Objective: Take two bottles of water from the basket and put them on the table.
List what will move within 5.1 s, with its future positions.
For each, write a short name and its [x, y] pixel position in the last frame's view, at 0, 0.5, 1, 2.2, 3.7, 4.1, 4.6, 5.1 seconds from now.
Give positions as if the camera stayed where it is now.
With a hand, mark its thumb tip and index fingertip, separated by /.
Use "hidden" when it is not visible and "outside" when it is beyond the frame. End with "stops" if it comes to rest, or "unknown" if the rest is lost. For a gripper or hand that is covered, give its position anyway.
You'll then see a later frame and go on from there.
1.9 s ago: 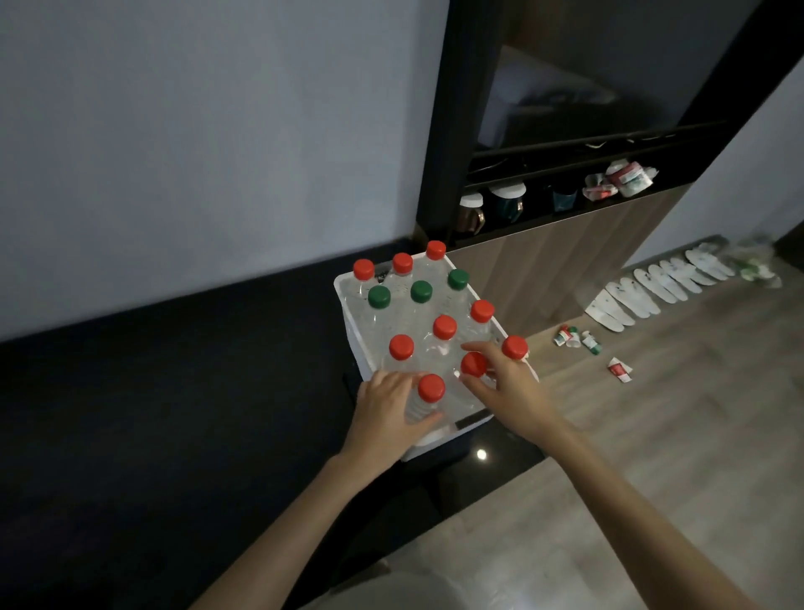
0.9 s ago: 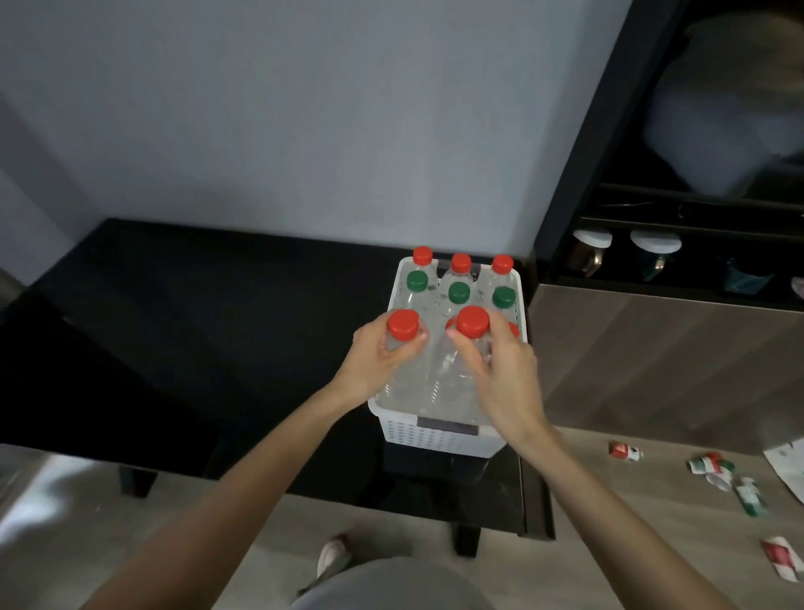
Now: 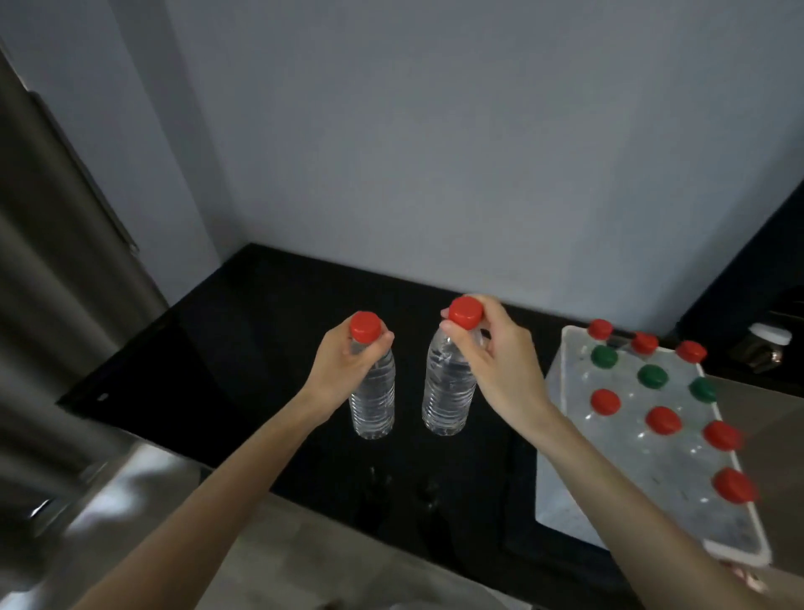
red-capped water bottle: [372, 384] [303, 398] [298, 400] [303, 388] stops
red-capped water bottle: [451, 374] [335, 400] [331, 406] [350, 400] stops
red-capped water bottle: [599, 425] [599, 425] [599, 425] [595, 424] [615, 284] [493, 280] [454, 326] [460, 325]
red-capped water bottle: [651, 443] [651, 443] [651, 443] [642, 441] [672, 335] [531, 316] [481, 353] [483, 356]
left hand: [390, 335]/[389, 338] [317, 370]/[317, 368] [313, 375]/[317, 340] [613, 445]/[606, 400] [640, 301]/[636, 266] [510, 289]/[505, 267] [460, 338]/[464, 317] [476, 309]/[475, 268]
right hand: [444, 327]/[450, 309] [327, 366]/[342, 354] [326, 380]/[335, 357] [637, 439]/[648, 407] [685, 282]/[712, 264] [540, 270]/[558, 259] [479, 322]/[490, 310] [485, 327]/[496, 308]

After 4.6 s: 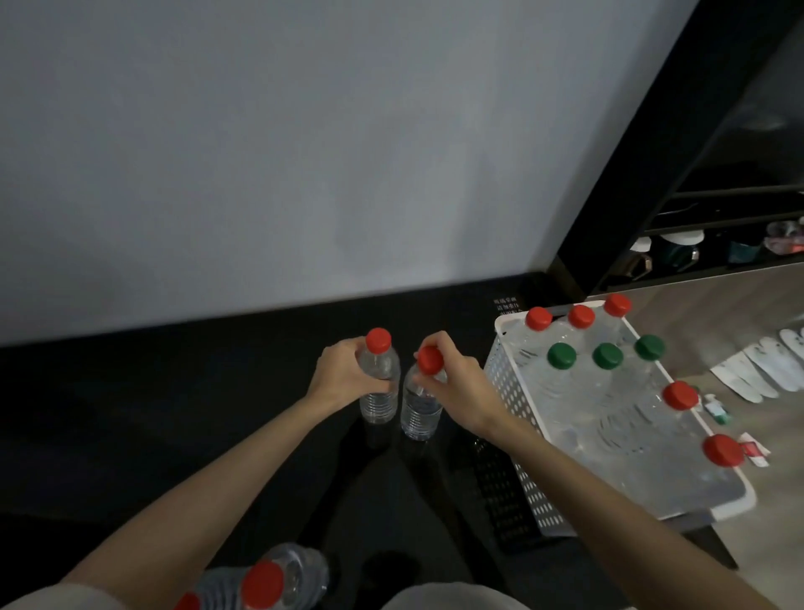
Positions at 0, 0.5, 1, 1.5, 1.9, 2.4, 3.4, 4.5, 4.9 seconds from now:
green-capped water bottle: [550, 384] [550, 384] [550, 384] [552, 389] [555, 397] [614, 366] [293, 433] [304, 430] [304, 430]
green-capped water bottle: [594, 384] [594, 384] [594, 384] [598, 385] [600, 382] [678, 342] [364, 436] [370, 423] [370, 423]
left hand: [394, 393]/[385, 361] [405, 361]/[379, 301] [569, 321]/[549, 260] [575, 418]/[549, 368] [575, 415]/[549, 386] [656, 372]/[601, 327] [316, 441]/[298, 389] [432, 335]/[426, 276] [556, 323]/[521, 268]
right hand: [414, 374]/[421, 353] [426, 381]/[427, 348] [591, 361]/[606, 326] [572, 400]/[592, 354] [583, 391]/[597, 350] [661, 333]/[683, 273] [357, 434]/[352, 386] [529, 367]/[530, 332] [581, 334]/[600, 294]

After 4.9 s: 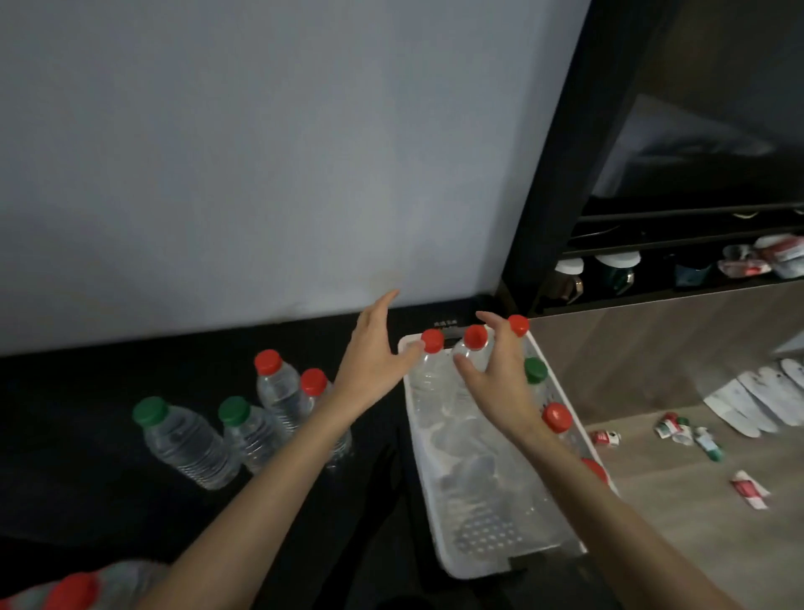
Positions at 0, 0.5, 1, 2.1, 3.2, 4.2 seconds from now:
red-capped water bottle: [428, 369] [430, 373] [429, 382] [329, 412] [225, 503] [235, 501]
red-capped water bottle: [470, 358] [467, 368] [470, 377] [412, 393] [337, 467] [346, 451]
left hand: [427, 342]/[399, 288] [447, 394]/[430, 354] [445, 394]/[422, 356] [376, 410]/[297, 347] [255, 505]/[200, 470] [456, 399]/[442, 340]
right hand: [455, 354]/[477, 314] [454, 374]/[463, 335] [453, 384]/[469, 351] [378, 388]/[412, 285] [318, 469]/[326, 421] [522, 409]/[525, 375]

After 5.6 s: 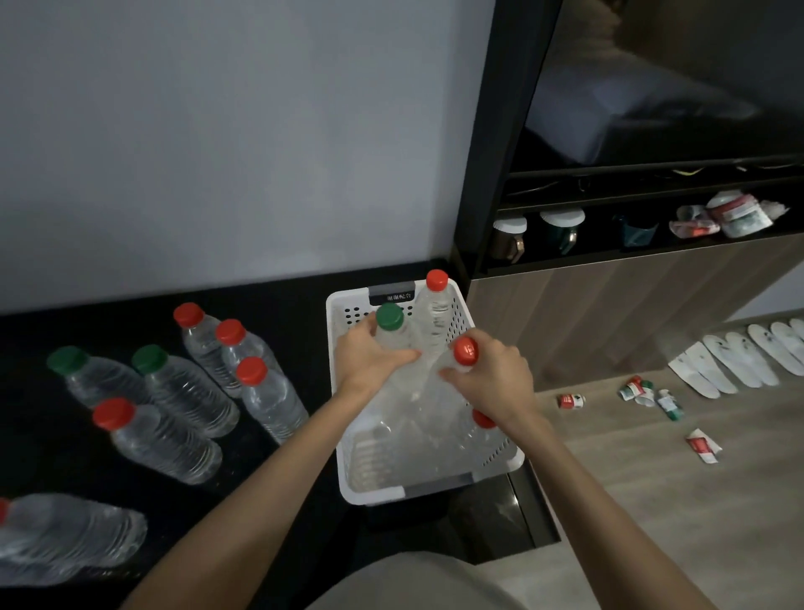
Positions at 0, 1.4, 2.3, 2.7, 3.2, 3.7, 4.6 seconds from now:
green-capped water bottle: [397, 356] [126, 540] stops
red-capped water bottle: [447, 387] [231, 480] [209, 490] [211, 468] stops
red-capped water bottle: [432, 314] [432, 314] [432, 314] [432, 314] [432, 314] [438, 316] [394, 315]
red-capped water bottle: [471, 438] [471, 438] [471, 438] [471, 438] [471, 438] [475, 398] [469, 367]
left hand: [420, 350]/[398, 326] [126, 550]/[82, 520] [81, 556]/[44, 516] [142, 495]/[99, 437] [403, 331]/[378, 296] [461, 312]/[442, 291] [421, 300]/[387, 288]
right hand: [439, 367]/[454, 348] [156, 490]/[170, 461] [141, 519]/[143, 450] [308, 430]/[302, 379] [441, 414]/[440, 375] [449, 365]/[457, 361] [442, 329]/[455, 327]

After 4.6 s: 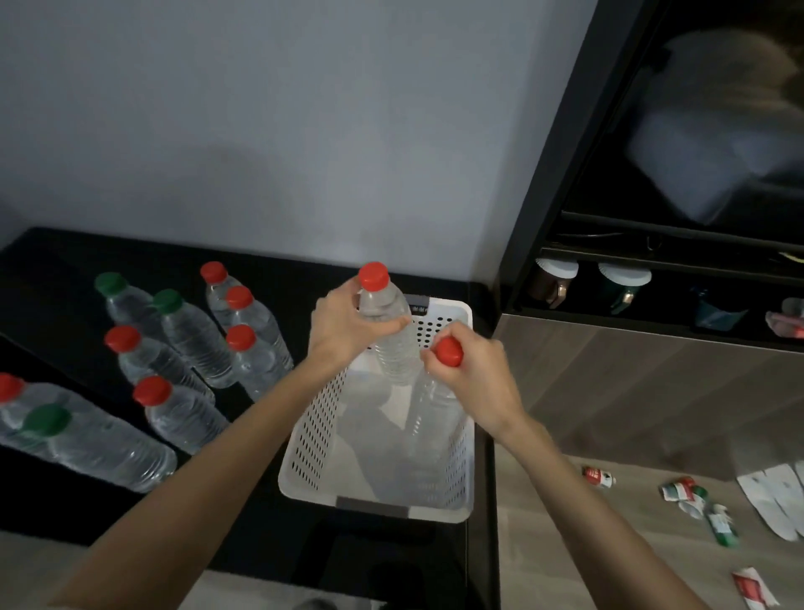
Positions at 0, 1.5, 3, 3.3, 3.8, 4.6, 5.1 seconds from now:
red-capped water bottle: [388, 325] outside outside outside outside outside [10, 187]
red-capped water bottle: [436, 400] outside outside outside outside [32, 193] [37, 191]
left hand: [412, 317]/[386, 296] outside outside outside outside [8, 189]/outside [12, 191]/[2, 171]
right hand: [422, 353]/[435, 354] outside outside outside outside [8, 192]/[29, 169] [12, 193]/[37, 169]

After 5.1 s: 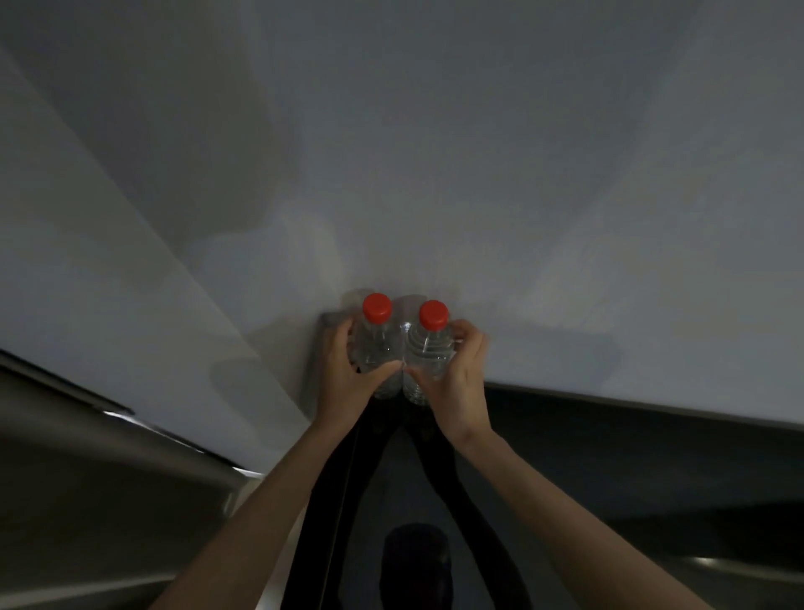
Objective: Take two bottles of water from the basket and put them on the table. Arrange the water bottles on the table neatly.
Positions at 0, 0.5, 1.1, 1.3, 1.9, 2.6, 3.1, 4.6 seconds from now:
red-capped water bottle: outside outside outside outside outside outside outside [476, 391]
red-capped water bottle: outside outside outside outside outside outside outside [539, 395]
left hand: [405, 365]/[367, 321] [414, 402]/[369, 320] outside unknown
right hand: [406, 369]/[447, 325] [481, 423]/[497, 354] outside unknown

